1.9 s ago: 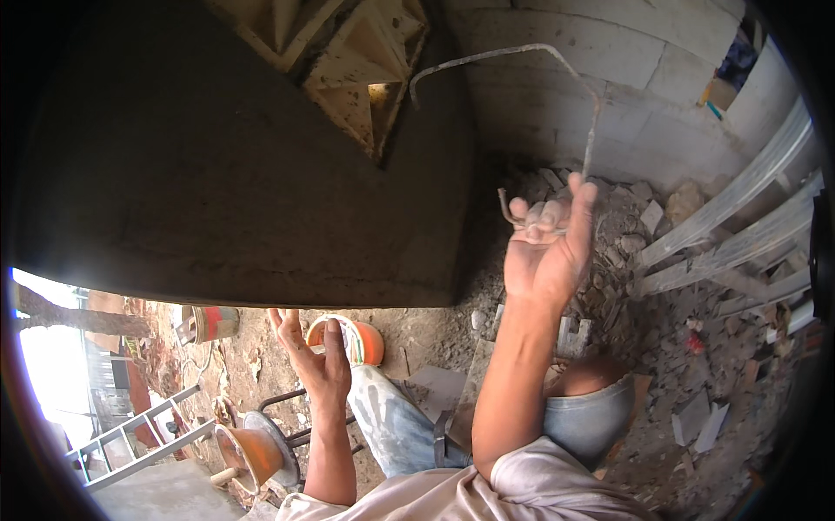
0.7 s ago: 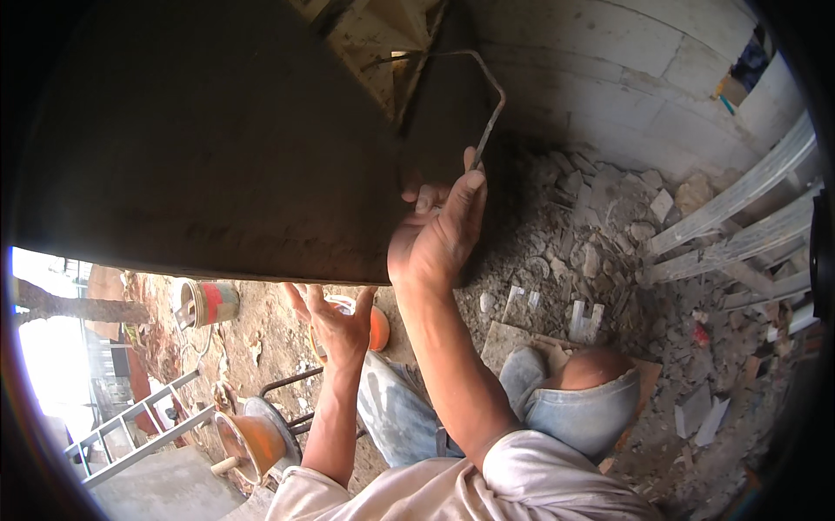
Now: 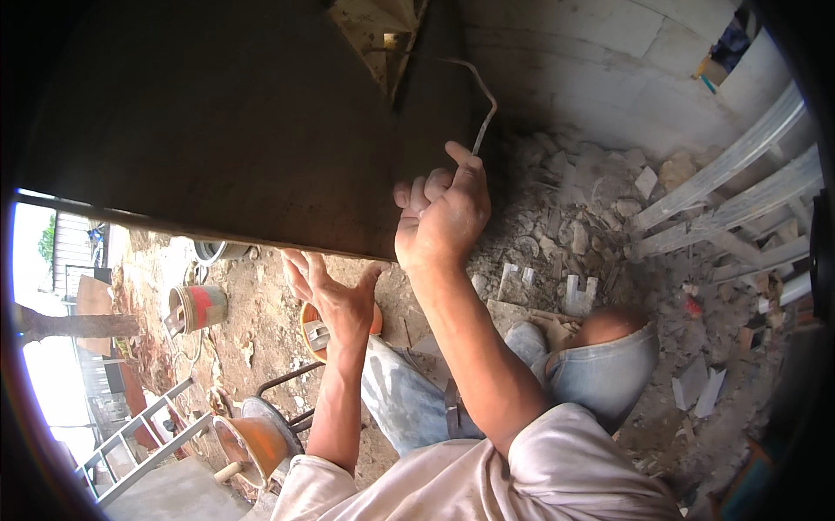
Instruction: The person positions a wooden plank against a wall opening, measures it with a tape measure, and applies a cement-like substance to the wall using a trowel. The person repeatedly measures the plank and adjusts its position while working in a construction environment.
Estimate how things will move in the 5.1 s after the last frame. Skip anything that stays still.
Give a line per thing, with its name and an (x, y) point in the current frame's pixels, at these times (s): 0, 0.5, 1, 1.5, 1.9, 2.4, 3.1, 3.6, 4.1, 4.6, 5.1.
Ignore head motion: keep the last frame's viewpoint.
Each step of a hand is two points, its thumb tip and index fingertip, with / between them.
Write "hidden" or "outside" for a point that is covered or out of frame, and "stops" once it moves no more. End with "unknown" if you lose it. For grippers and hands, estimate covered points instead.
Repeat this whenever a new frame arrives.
bent metal rod clamp: (493, 108) (474, 162) (458, 183) (438, 193) (438, 192) (377, 267) stops
long wooden plank: (222, 236) (258, 189) (291, 154) (297, 147) (291, 143) (220, 185) (343, 259) (476, 146) stops
right hand: (464, 165)/(445, 144) (447, 208)/(429, 192) (445, 227)/(423, 214) (411, 229)/(390, 225) (411, 229)/(385, 222) (535, 325)/(536, 271) (566, 447)/(577, 438) (574, 435)/(583, 423) (509, 320)/(507, 300) (560, 306)/(551, 286) (554, 312)/(550, 293)

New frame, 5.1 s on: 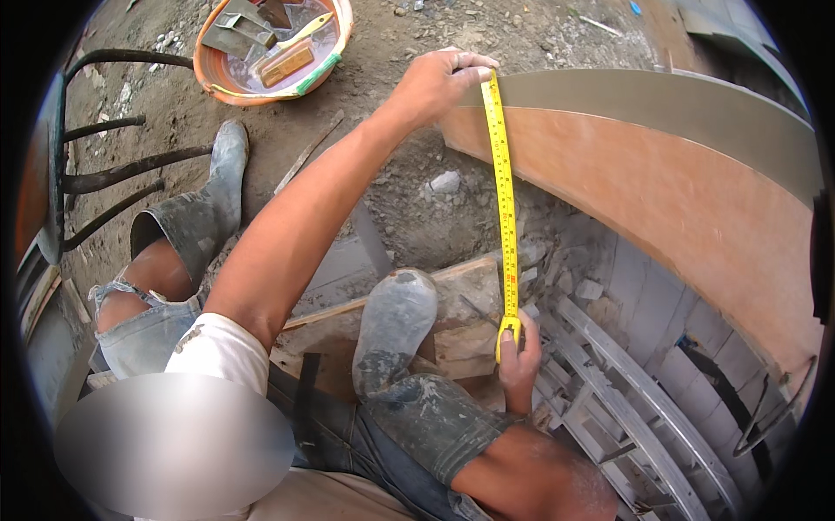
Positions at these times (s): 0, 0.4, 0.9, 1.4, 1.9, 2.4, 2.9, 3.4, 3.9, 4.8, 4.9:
yellow tape measure: (509, 336) (517, 336) (518, 329) (526, 321) (528, 322) outside hidden hidden hidden hidden hidden
left hand: (487, 74)/(490, 68) (491, 75)/(497, 69) (495, 77)/(505, 69) (504, 76)/(508, 69) (416, 95)/(422, 91) (502, 316)/(495, 277) unknown
right hand: (506, 335)/(518, 313) (513, 336)/(525, 315) (516, 327)/(535, 307) (522, 318)/(545, 304) (507, 316)/(530, 293) (597, 401)/(597, 382) unknown

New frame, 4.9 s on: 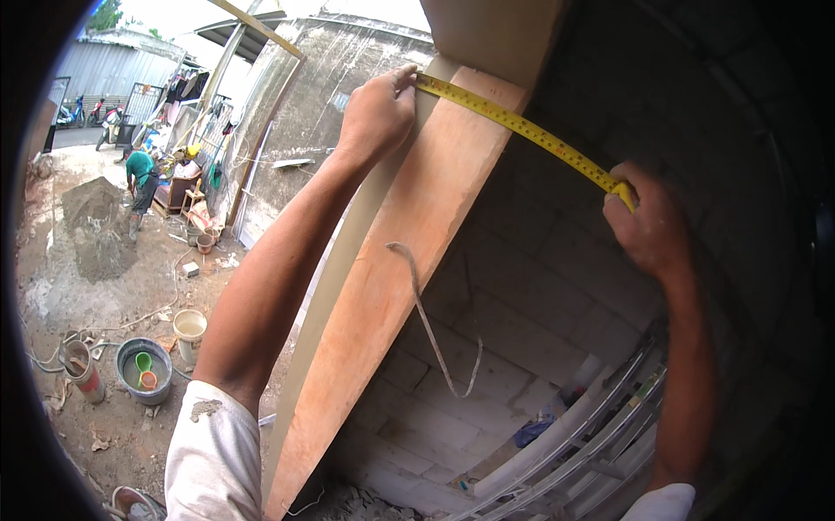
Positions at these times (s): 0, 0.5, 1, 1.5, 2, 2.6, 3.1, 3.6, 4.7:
long wooden plank: (385, 274) (385, 274) (373, 285) (347, 286) (357, 290) (363, 300) (373, 302) (383, 282) (383, 282)
yellow tape measure: (624, 197) (626, 197) (593, 280) (580, 210) (543, 152) (537, 133) (531, 136) (626, 270) (669, 267)
left hand: (408, 88)/(409, 69) (404, 85)/(405, 63) (493, 141)/(456, 81) (462, 141)/(445, 85) (468, 145)/(453, 88) (472, 148)/(455, 91) (479, 146)/(459, 88) (492, 174)/(478, 107) (391, 78)/(390, 85)
right hand: (614, 199)/(620, 185) (617, 200)/(622, 179) (594, 254)/(611, 239) (615, 198)/(590, 189) (582, 146)/(552, 136) (520, 133)/(546, 128) (526, 134)/(553, 125) (635, 261)/(635, 260) (667, 288)/(670, 241)

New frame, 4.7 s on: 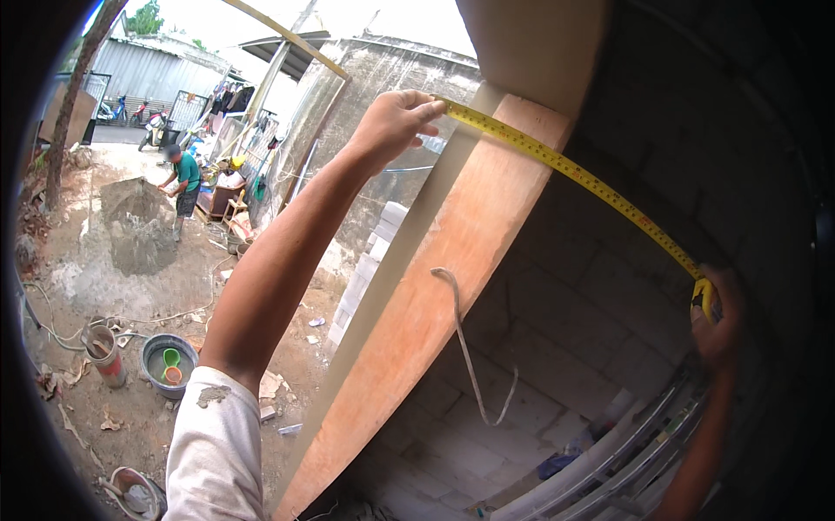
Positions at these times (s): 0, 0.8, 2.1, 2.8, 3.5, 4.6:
long wooden plank: (428, 289) (428, 289) (428, 289) (430, 316) (422, 313) (427, 290)
yellow tape measure: (705, 297) (715, 306) (624, 320) (588, 189) (571, 187) (657, 289)
left hand: (440, 103)/(439, 109) (460, 107)/(455, 114) (565, 237)/(574, 196) (494, 228)/(484, 152) (497, 228)/(484, 157) (634, 216)/(595, 184)
right hand: (702, 318)/(706, 270) (715, 328)/(722, 276) (610, 340)/(627, 285) (579, 194)/(625, 187) (562, 193)/(616, 185) (642, 296)/(680, 276)

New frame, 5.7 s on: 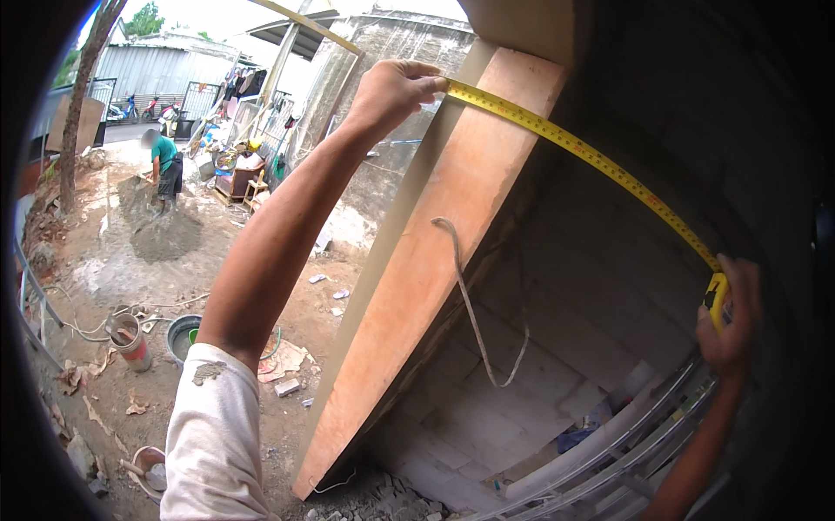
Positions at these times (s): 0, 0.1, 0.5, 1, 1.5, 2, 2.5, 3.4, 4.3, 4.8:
long wooden plank: (424, 254) (424, 254) (424, 254) (424, 254) (417, 272) (371, 279) (326, 263) (351, 408) stops
yellow tape measure: (718, 298) (717, 300) (717, 304) (716, 302) (670, 281) (567, 410) (538, 405) (538, 404) outside (380, 513)
left hand: (444, 83)/(437, 78) (448, 84)/(440, 81) (451, 90)/(446, 87) (454, 89)/(446, 83) (537, 164)/(493, 71) (496, 161)/(455, 109) (476, 151)/(435, 105) (473, 155)/(400, 84) (358, 414)/(336, 375) outside
right hand: (711, 318)/(724, 256) (711, 321)/(724, 259) (710, 323)/(723, 264) (709, 320)/(721, 262) (660, 295)/(713, 237) (608, 416)/(624, 377) (582, 410)/(591, 375) (576, 402)/(574, 367) outside (365, 505)/(364, 518)

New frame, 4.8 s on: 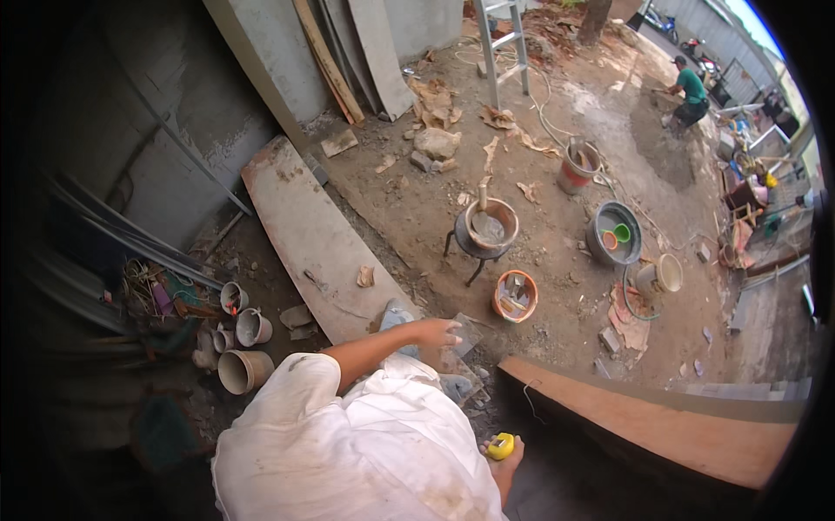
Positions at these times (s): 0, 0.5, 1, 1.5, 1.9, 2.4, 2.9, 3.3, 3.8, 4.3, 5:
yellow tape measure: (501, 447) (370, 279) (424, 247) (466, 223) (396, 285) (368, 297) (379, 301) hidden hidden hidden hidden
orange mortar bucket: (489, 225) (489, 225) (489, 225) (489, 225) (489, 225) (489, 225) (501, 226) (508, 295) (468, 379) (466, 410) (475, 489)
wooden-handled trowel: (483, 198) (483, 198) (483, 198) (483, 198) (483, 198) (483, 198) (500, 195) (534, 277) (491, 387) (456, 422) (454, 490)
left hand: (459, 343)/(460, 324) (369, 252)/(376, 259) (447, 197)/(465, 183) (451, 119)/(458, 121) (429, 180)/(433, 184) (472, 197)/(471, 206) (485, 207)/(484, 207) (509, 265)/(510, 268) (490, 353)/(495, 363) (487, 389)/(491, 399) (503, 455)/(510, 460)
right hand: (519, 438)/(501, 435) (405, 287)/(425, 262) (451, 215)/(442, 217) (472, 216)/(469, 216) (409, 279)/(393, 291) (373, 289)/(359, 306) (369, 270)/(365, 277) (440, 353)/(449, 362) (480, 408)/(485, 412) (440, 436)/(443, 438) (430, 486)/(435, 487)

